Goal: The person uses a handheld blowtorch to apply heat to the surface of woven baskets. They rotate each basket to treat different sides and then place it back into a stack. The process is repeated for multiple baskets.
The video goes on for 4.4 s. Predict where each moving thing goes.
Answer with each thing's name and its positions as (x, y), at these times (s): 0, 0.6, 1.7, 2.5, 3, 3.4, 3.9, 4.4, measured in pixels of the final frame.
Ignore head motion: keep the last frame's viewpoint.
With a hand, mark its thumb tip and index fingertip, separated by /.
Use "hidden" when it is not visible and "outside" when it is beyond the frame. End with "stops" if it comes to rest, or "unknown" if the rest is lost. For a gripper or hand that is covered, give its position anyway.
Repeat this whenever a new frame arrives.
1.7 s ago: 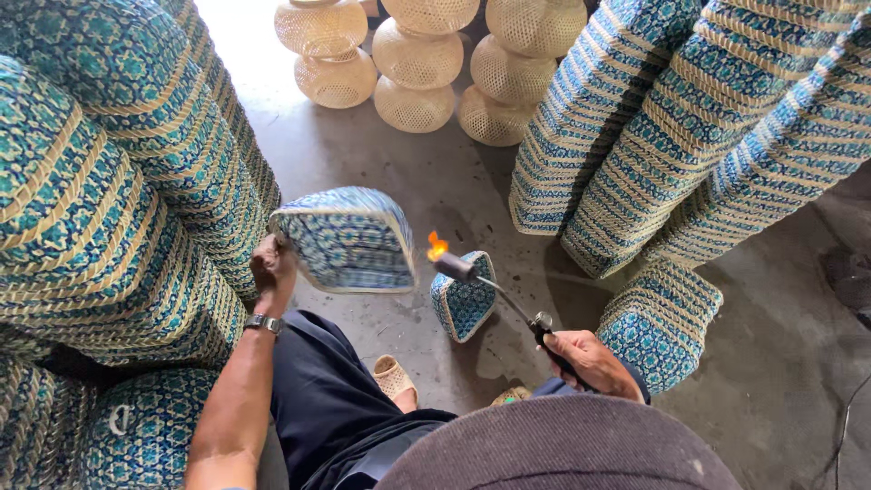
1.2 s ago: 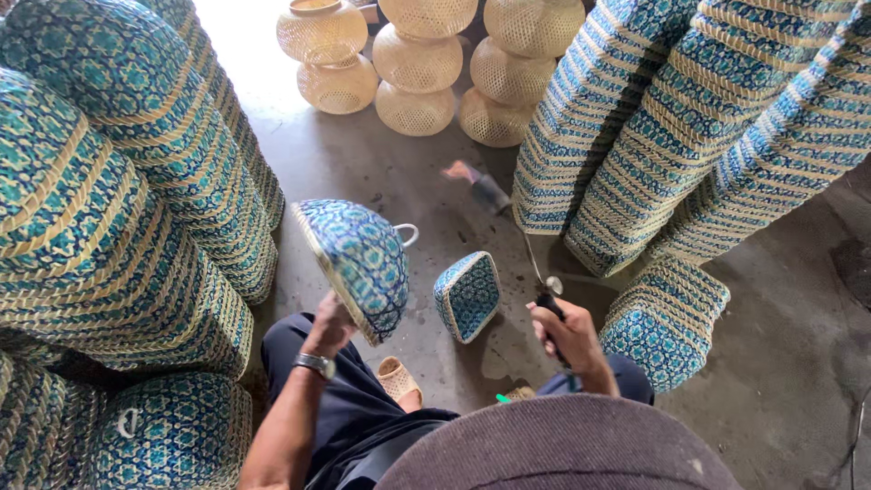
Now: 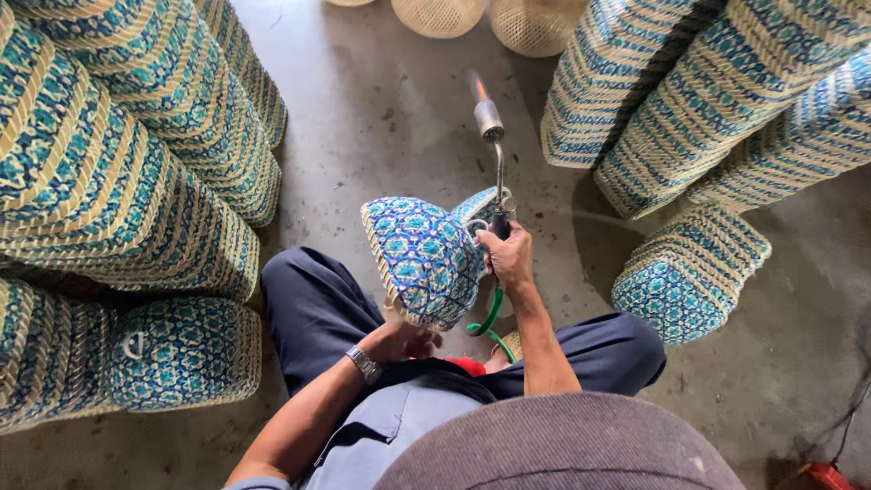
handheld gas blowtorch: (499, 188) (526, 198) (595, 218) (564, 205) (557, 191) (544, 196) (526, 214) (466, 247)
blue patterned woven basket with loop: (422, 261) (440, 272) (170, 334) (186, 328) (147, 356) stops
blue patterned woven basket with loop: (478, 212) (478, 212) (478, 212) (478, 212) (478, 212) (478, 212) (465, 220) (446, 220)
left hand: (429, 323)/(440, 328) (405, 268)/(412, 260) (144, 373)/(94, 390) (191, 342)/(104, 353) (327, 257)/(299, 232) (448, 246)/(427, 217) (420, 246)/(422, 244) (401, 244)/(407, 238)
right hand: (480, 231)/(487, 235) (507, 231)/(507, 242) (571, 257)/(575, 272) (547, 251)/(550, 254) (543, 229)/(543, 235) (531, 233)/(532, 242) (525, 252)/(526, 262) (484, 284)/(491, 285)

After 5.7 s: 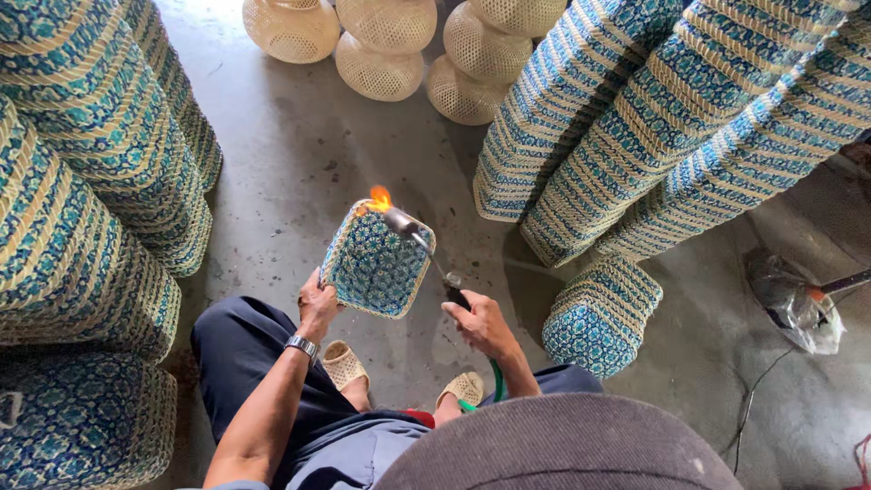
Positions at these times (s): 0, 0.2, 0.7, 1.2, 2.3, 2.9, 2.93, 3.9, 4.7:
handheld gas blowtorch: (435, 265) (462, 278) (463, 271) (450, 294) (486, 266) (517, 247) (516, 249) (402, 297) (412, 298)
blue patterned woven basket with loop: (377, 259) (368, 252) (360, 239) (351, 227) (390, 252) (425, 292) (427, 303) (381, 274) (356, 247)
left hand: (330, 285)/(338, 272) (324, 283)/(329, 263) (322, 270)/(323, 259) (317, 268)/(315, 254) (369, 304)/(369, 293) (375, 330)/(366, 322) (368, 327)/(357, 317) (347, 309)/(344, 295) (338, 300)/(329, 279)
right hand: (449, 307)/(456, 315) (466, 314)/(473, 324) (472, 312)/(480, 320) (465, 334)/(479, 344) (460, 304)/(471, 319) (491, 286)/(501, 295) (492, 286)/(502, 295) (429, 328)/(434, 342) (429, 327)/(441, 334)

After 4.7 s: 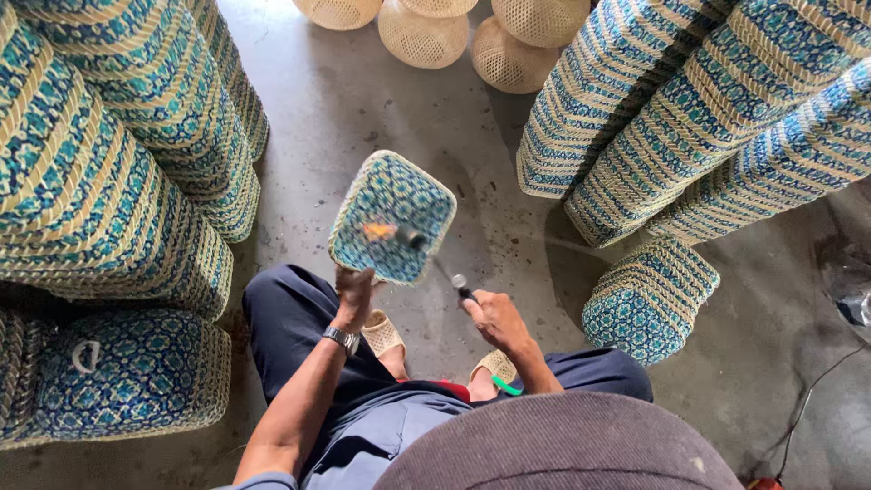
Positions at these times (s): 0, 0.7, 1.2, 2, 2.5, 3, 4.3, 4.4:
handheld gas blowtorch: (446, 272) (436, 273) (456, 265) (491, 255) (499, 248) (498, 250) (463, 261) (482, 258)
blue patterned woven basket with loop: (392, 218) (385, 206) (384, 204) (376, 209) (377, 204) (383, 210) (410, 250) (406, 249)
left hand: (371, 271)/(364, 249) (355, 259)/(350, 248) (363, 257)/(352, 246) (353, 254)/(344, 240) (344, 241)/(342, 229) (340, 217)/(341, 220) (369, 228)/(365, 226) (364, 226)/(360, 222)
right hand: (463, 302)/(475, 309) (458, 302)/(467, 314) (471, 299)/(478, 304) (503, 289)/(510, 309) (512, 284)/(521, 306) (512, 283)/(518, 307) (486, 295)/(488, 309) (499, 297)/(500, 310)

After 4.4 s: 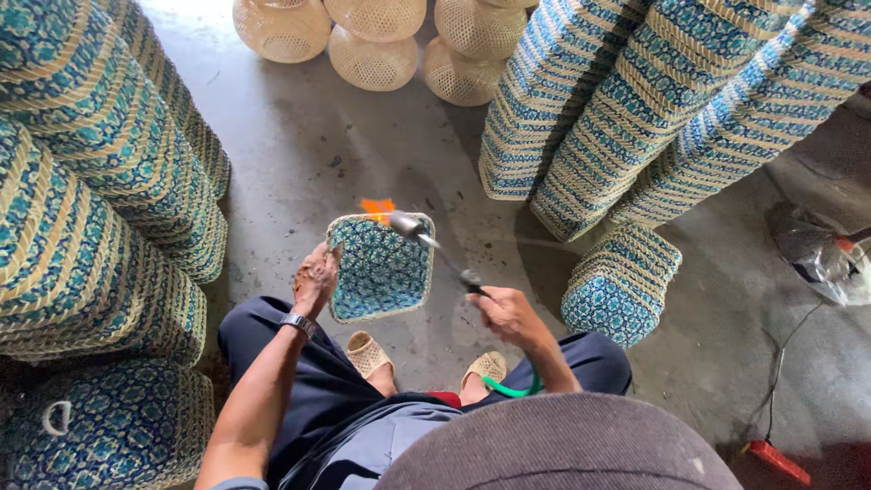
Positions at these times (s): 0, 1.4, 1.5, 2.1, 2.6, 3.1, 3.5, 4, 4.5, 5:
handheld gas blowtorch: (453, 264) (480, 275) (478, 281) (472, 289) (470, 270) (487, 263) (493, 261) (502, 261) (490, 267) (485, 266)
blue patterned woven basket with loop: (381, 265) (349, 246) (356, 243) (365, 260) (378, 259) (360, 256) (341, 246) (332, 234) (321, 206) (326, 209)
left hand: (337, 247)/(333, 244) (350, 218)/(347, 197) (354, 222)/(347, 199) (354, 231)/(362, 220) (366, 255)/(371, 243) (326, 243)/(332, 242) (287, 233)/(297, 233) (257, 236)/(278, 234) (268, 238)/(289, 224) (270, 237)/(290, 229)
right hand: (474, 299)/(476, 312) (505, 310)/(513, 332) (503, 312)/(512, 334) (502, 317)/(505, 335) (495, 293)/(507, 316) (513, 286)/(524, 308) (524, 285)/(532, 306) (530, 285)/(533, 304) (517, 296)/(524, 316) (517, 293)/(521, 314)

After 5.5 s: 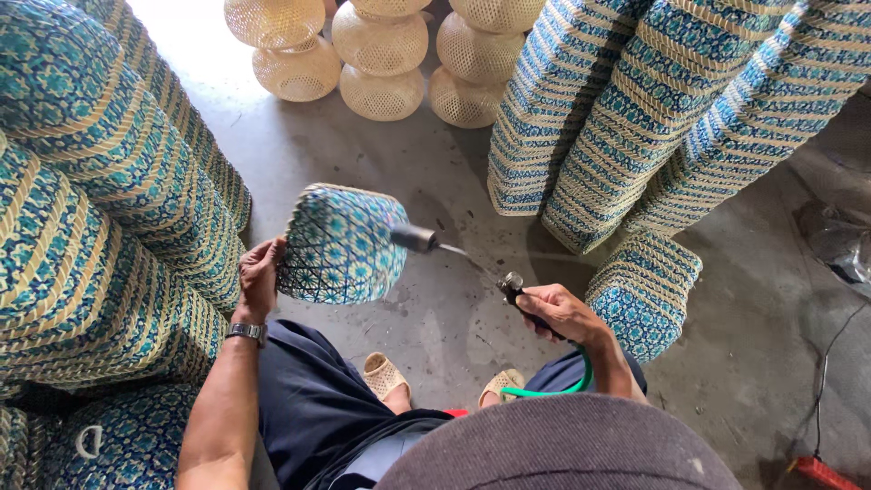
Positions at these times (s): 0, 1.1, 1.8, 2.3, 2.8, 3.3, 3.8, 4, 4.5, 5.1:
handheld gas blowtorch: (487, 272) (462, 270) (473, 285) (485, 278) (495, 251) (455, 287) (516, 245) (525, 248) (513, 253) (507, 253)
blue patterned woven basket with loop: (342, 245) (365, 255) (349, 241) (337, 233) (354, 261) (347, 229) (231, 277) (144, 383) (97, 467) (96, 457)
left hand: (278, 242)/(286, 236) (322, 263)/(331, 258) (316, 263)/(329, 250) (281, 249)/(294, 243) (295, 247)/(308, 247) (318, 249)/(323, 252) (188, 338)/(193, 322) (149, 457)/(131, 439) outside (94, 485)/outside
right hand: (519, 296)/(528, 319) (497, 291)/(502, 309) (501, 311)/(507, 327) (519, 298)/(530, 321) (525, 274)/(537, 296) (491, 309)/(494, 326) (534, 299)/(532, 284) (538, 280)/(540, 293) (530, 284)/(534, 298) (527, 285)/(530, 300)

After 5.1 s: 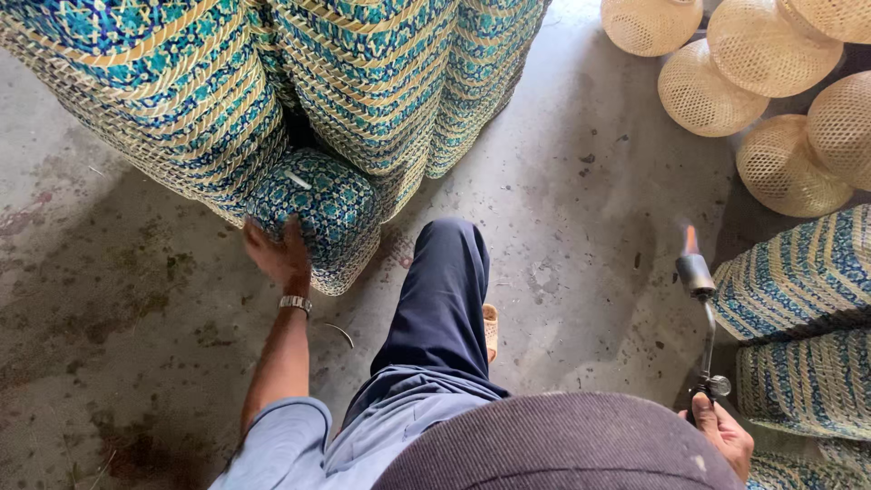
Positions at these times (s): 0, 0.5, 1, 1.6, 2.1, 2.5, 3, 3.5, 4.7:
handheld gas blowtorch: (709, 354) (705, 346) (679, 350) (627, 307) (571, 269) (566, 276) (593, 280) (702, 317) (784, 390)
blue patterned woven basket with loop: (313, 204) (331, 193) (365, 206) hidden hidden hidden hidden hidden hidden
short stack of blue woven baskets: (806, 472) (806, 472) (806, 472) (806, 472) (801, 481) (778, 470) (723, 421) (774, 404) (662, 367)
left hand: (292, 217)/(246, 217) (359, 238)/(303, 196) (504, 287)/(502, 244) (603, 330)/(605, 337) (549, 298)/(552, 303) (540, 302)/(544, 308) (568, 309)/(572, 313) (679, 345)/(682, 345) (628, 347)/(618, 348)
right hand: (702, 398)/(686, 409) (695, 387)/(675, 404) (636, 390)/(625, 400) (642, 383)/(669, 377) (729, 430)/(776, 457) (701, 443)/(751, 453) (652, 451)/(675, 448) (671, 369)/(666, 350) (731, 405)/(718, 409)

